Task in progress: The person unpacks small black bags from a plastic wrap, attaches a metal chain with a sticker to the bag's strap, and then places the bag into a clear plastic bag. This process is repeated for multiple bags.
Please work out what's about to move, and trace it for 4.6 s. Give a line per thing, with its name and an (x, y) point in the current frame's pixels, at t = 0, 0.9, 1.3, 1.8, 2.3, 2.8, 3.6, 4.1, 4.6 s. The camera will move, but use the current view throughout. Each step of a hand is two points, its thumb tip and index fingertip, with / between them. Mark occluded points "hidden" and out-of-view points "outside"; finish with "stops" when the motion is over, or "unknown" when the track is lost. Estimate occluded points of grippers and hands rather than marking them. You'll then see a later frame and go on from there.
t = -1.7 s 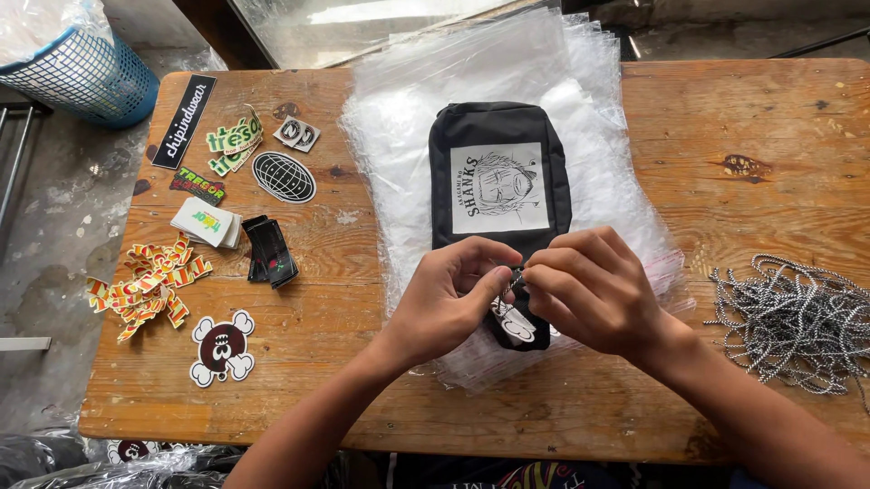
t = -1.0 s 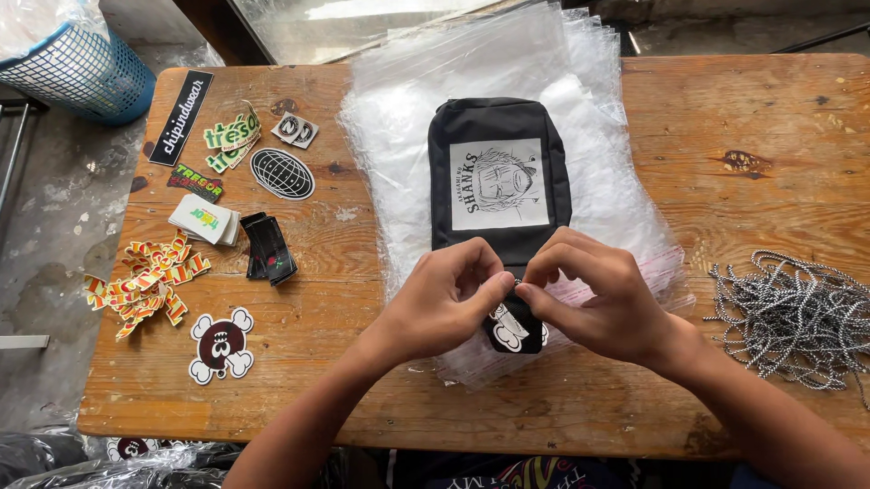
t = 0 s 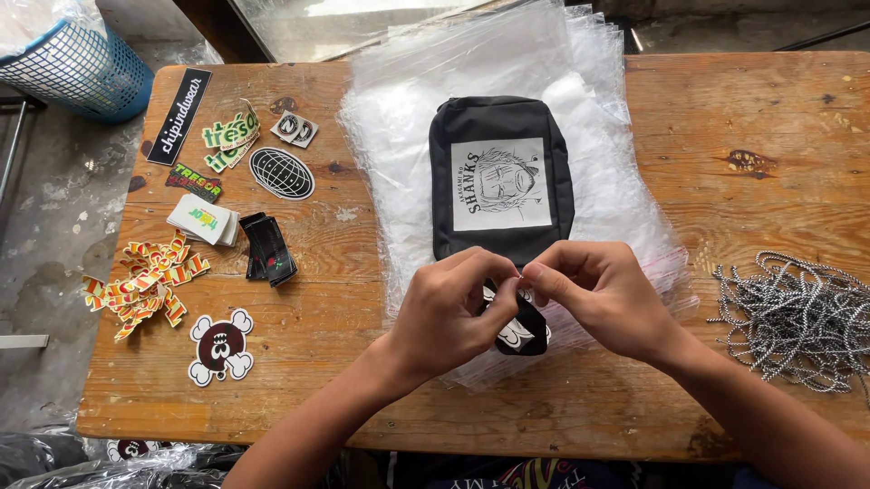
black pouch with white Shanks patch: (500, 185) (499, 187) (499, 187) (498, 187) (500, 184) (499, 185) (492, 190) (482, 194) (465, 199)
skull and crossbones sticker tag: (514, 330) (512, 335) (510, 340) (511, 336) (523, 323) (514, 334) (498, 322) (503, 291) (541, 290)
short metal ball chain: (522, 281) (518, 279) (517, 279) (515, 278) (525, 274) (521, 284) (491, 267) (475, 261) (484, 294)
left hand: (511, 277)/(519, 280) (510, 277)/(511, 282) (511, 284)/(518, 287) (509, 276)/(516, 283) (509, 273)/(513, 275) (507, 278)/(507, 284) (481, 258)/(476, 268) (461, 259)/(454, 268) (463, 267)/(463, 267)
right hand: (528, 269)/(522, 287) (520, 278)/(525, 292) (520, 284)/(520, 290) (520, 283)/(518, 285) (543, 268)/(541, 275) (532, 284)/(538, 289) (538, 352)/(518, 309) (552, 302)/(564, 305) (561, 280)/(522, 254)

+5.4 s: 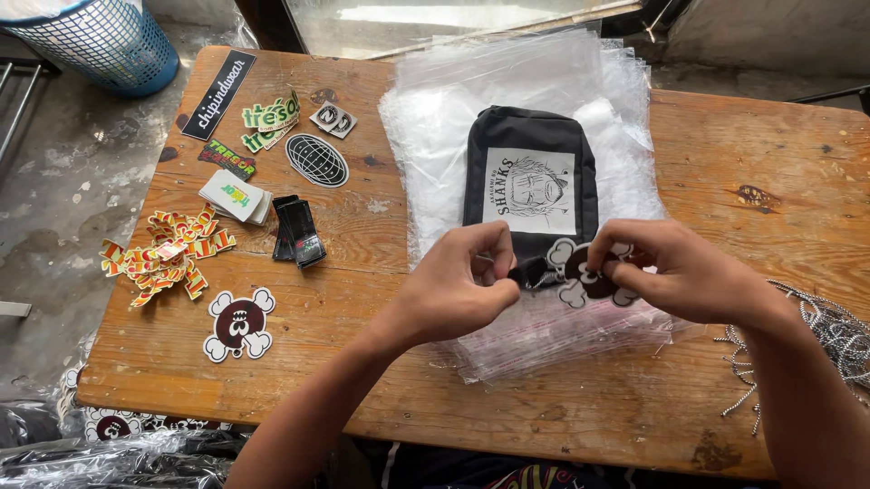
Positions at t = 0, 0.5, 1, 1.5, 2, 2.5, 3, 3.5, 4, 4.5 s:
black pouch with white Shanks patch: (530, 192) (533, 193) (530, 194) (539, 187) (615, 211) (696, 330) (692, 379) (614, 252) (573, 169) (572, 175)
skull and crossbones sticker tag: (593, 270) (524, 236) (527, 206) (533, 207) (622, 251) (696, 352) (705, 410) (602, 267) (567, 179) (554, 187)
short metal ball chain: (541, 281) (529, 263) (520, 248) (531, 254) (664, 317) (758, 413) (799, 469) (650, 305) hidden hidden
clear plastic bag: hidden hidden hidden hidden hidden (518, 200) (543, 202) (556, 199) (566, 216) (546, 216)
left hand: (504, 286)/(494, 278) (503, 336)/(516, 288) (515, 363)/(526, 294) (513, 226)/(461, 182) (622, 251)/(605, 284) (531, 317)/(521, 285) (564, 252)/(553, 257) (588, 259)/(592, 265) (608, 290)/(613, 310) (492, 342)/(496, 307)
right hand: (608, 271)/(595, 274) (531, 227)/(518, 192) (552, 161)/(558, 123) (586, 202)/(606, 202) (671, 290)/(662, 251) (785, 389)/(758, 340) (828, 430)/(772, 380) (678, 302)/(659, 281) (624, 221)/(598, 210) (628, 258)/(645, 249)

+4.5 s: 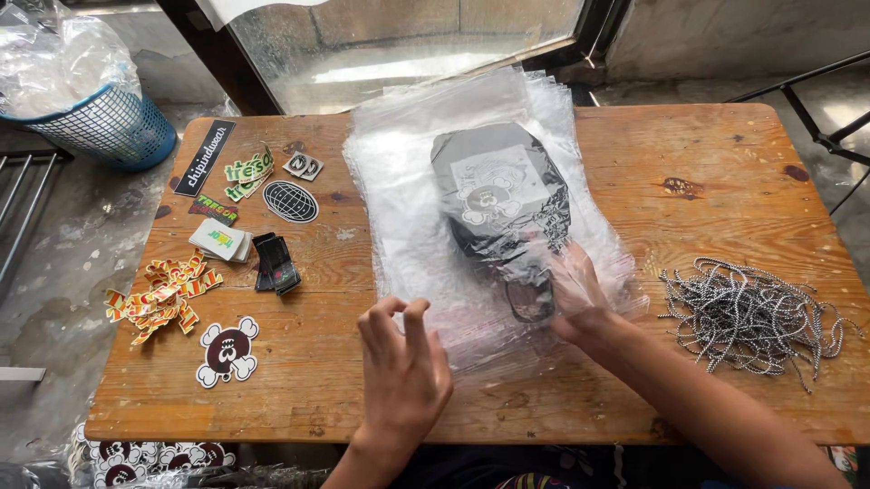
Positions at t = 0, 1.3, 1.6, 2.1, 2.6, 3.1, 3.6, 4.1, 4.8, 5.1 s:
small glossy black rectangular sticker: (277, 264) (277, 264) (277, 264) (277, 264) (271, 269) (268, 274) (465, 226) (551, 336) (529, 257) (520, 222)
left hand: (430, 338)/(424, 305) (451, 308)/(436, 287) (488, 283)/(484, 226) (451, 343)/(419, 289) (367, 430)/(369, 419) (411, 405)/(414, 400) (481, 350)/(475, 303) (478, 298)/(477, 287) (482, 264)/(483, 259) (475, 282)/(481, 273)
right hand: (553, 255)/(575, 248) (579, 319)/(587, 324) (510, 251)/(507, 206) (412, 263)/(393, 239) (287, 297)/(272, 283) (281, 275)/(269, 272) (481, 233)/(471, 234) (598, 364)/(578, 342) (471, 280)/(496, 245) (474, 291)/(506, 232)

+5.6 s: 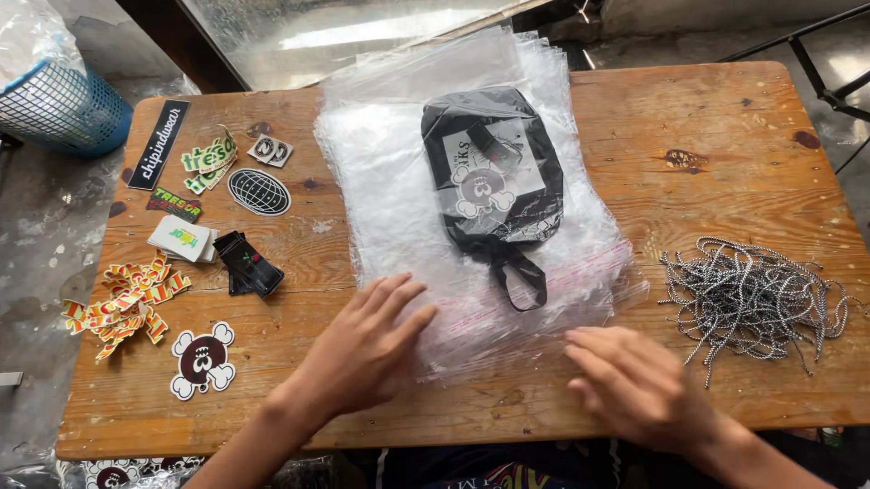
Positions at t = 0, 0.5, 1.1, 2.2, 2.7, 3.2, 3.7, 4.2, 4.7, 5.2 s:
black pouch with white Shanks patch: (492, 170) (492, 170) (492, 170) (492, 170) (492, 170) (492, 170) (527, 159) (564, 91) (305, 434) outside
clear plastic bag: (473, 204) (473, 204) (465, 176) (470, 170) (483, 168) (482, 169) (492, 167) (604, 65) (225, 472) outside
left hand: (410, 346)/(433, 307) (388, 326)/(423, 307) (374, 242)/(382, 253) (386, 178)/(368, 200) (393, 168)/(364, 181) (460, 235)/(494, 206) (477, 219)/(502, 191) (311, 252)/(242, 193) outside outside
right hand: (574, 384)/(568, 352) (600, 290)/(562, 268) (588, 188)/(578, 210) (575, 170)/(569, 208) (581, 176)/(574, 214) (580, 174)/(574, 210) (505, 241)/(514, 196) (651, 135)/(682, 124) (343, 396)/(325, 395) outside

